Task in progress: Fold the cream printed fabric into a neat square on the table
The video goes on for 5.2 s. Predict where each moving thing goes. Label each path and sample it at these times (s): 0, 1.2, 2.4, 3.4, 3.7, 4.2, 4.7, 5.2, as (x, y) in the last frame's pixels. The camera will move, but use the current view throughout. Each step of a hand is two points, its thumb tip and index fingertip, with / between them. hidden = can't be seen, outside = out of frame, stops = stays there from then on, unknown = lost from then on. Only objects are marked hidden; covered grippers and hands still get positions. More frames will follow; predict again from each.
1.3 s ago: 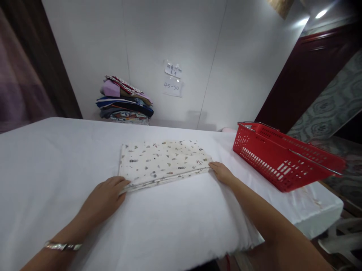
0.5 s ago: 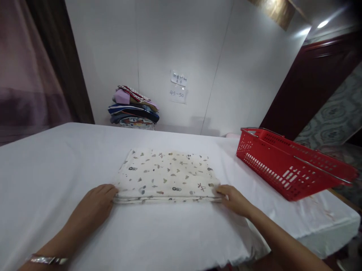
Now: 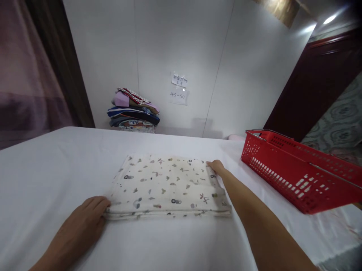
cream printed fabric: (169, 185) (166, 185) (174, 195) (165, 197) (158, 195) (166, 183) (165, 180) (164, 178)
left hand: (100, 217)/(110, 210) (99, 214)/(107, 213) (114, 194)/(117, 188) (121, 196)/(125, 185) (120, 197)/(124, 184) (120, 175)/(122, 165) (122, 170)/(131, 159) (130, 164)/(137, 159)
right hand: (208, 162)/(210, 167) (205, 218)/(201, 199) (200, 211)/(194, 194) (144, 167)/(148, 161) (134, 158)/(138, 157) (126, 200)/(121, 188) (123, 204)/(117, 193) (120, 207)/(114, 191)

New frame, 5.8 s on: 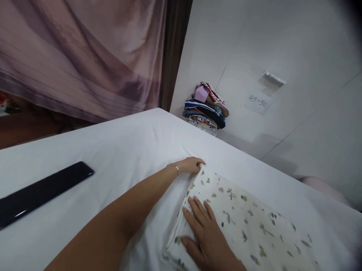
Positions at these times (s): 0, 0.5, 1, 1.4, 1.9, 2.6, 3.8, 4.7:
cream printed fabric: (242, 222) (243, 223) (243, 224) (243, 227) (246, 234) (240, 226) (251, 243) (241, 240)
left hand: (198, 171)/(206, 166) (196, 165)/(202, 165) (197, 163)/(202, 163) (195, 161)/(200, 161) (209, 192)/(210, 182) outside (259, 215)/(250, 194) (242, 201)/(240, 186)

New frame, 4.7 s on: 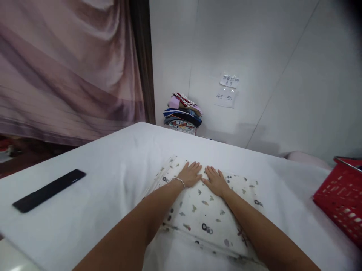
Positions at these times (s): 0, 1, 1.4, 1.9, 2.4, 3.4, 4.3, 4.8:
cream printed fabric: (204, 205) (206, 199) (206, 207) (204, 216) (200, 217) (202, 217) (204, 216) (204, 211)
left hand: (202, 175)/(203, 167) (155, 179)/(158, 178) (132, 202)/(133, 209) (131, 212)/(138, 208) (135, 215)/(137, 213) (134, 212)/(136, 212) (151, 192)/(146, 192) (151, 189)/(148, 194)
right hand: (202, 180)/(205, 169) (192, 219)/(193, 200) (191, 216)/(193, 200) (145, 220)/(148, 209) (147, 212)/(147, 211) (147, 219)/(146, 217) stops

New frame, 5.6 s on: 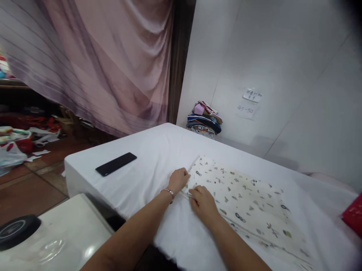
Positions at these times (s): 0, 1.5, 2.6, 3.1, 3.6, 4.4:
cream printed fabric: (238, 199) (231, 192) (231, 192) (231, 192) (232, 191) (253, 207)
left hand: (189, 175)/(187, 177) (195, 176)/(186, 178) (195, 175)/(186, 176) (196, 176)/(187, 177) (196, 177)/(187, 177) (211, 203)/(200, 205)
right hand: (193, 198)/(188, 193) (314, 241)/(302, 237) (317, 256)/(309, 236) (313, 258)/(307, 235) (317, 251)/(308, 241) (332, 248)/(328, 238)

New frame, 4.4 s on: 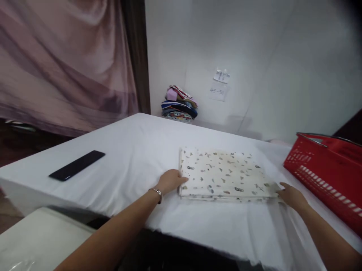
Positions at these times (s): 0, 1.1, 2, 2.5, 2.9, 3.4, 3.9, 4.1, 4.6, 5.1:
left hand: (188, 179)/(179, 183) (181, 150)/(183, 146) (178, 148)/(180, 148) (178, 165)/(177, 166) (178, 167)/(178, 169) (178, 165)/(179, 168) (180, 164)/(179, 167) (181, 165)/(179, 169) (179, 167)/(181, 169) (181, 165)/(178, 171)
right hand: (274, 185)/(272, 180) (181, 198)/(177, 181) (181, 197)/(175, 185) (181, 176)/(179, 172) (179, 169)/(183, 167) (182, 165)/(184, 169) (185, 165)/(185, 170) (185, 165)/(185, 170) (182, 167)/(184, 170) (185, 168)/(186, 170)

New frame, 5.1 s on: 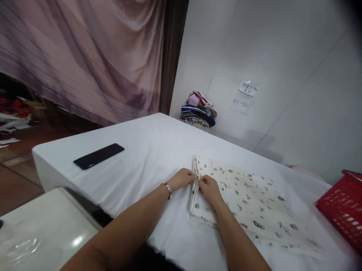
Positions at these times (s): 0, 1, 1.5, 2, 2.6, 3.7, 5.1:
cream printed fabric: (240, 200) (243, 202) (241, 198) (242, 197) (239, 194) (242, 197) (227, 193)
left hand: (196, 178)/(192, 183) (200, 179)/(195, 182) (202, 182)/(200, 185) (194, 166)/(195, 166) (195, 163)/(195, 166) (198, 170)/(199, 171) (199, 172)/(197, 174)
right hand: (200, 181)/(200, 185) (204, 176)/(202, 178) (198, 171)/(201, 170) (202, 170)/(201, 170) (201, 169)/(199, 170) (202, 175)/(200, 169) (247, 188)/(248, 181)

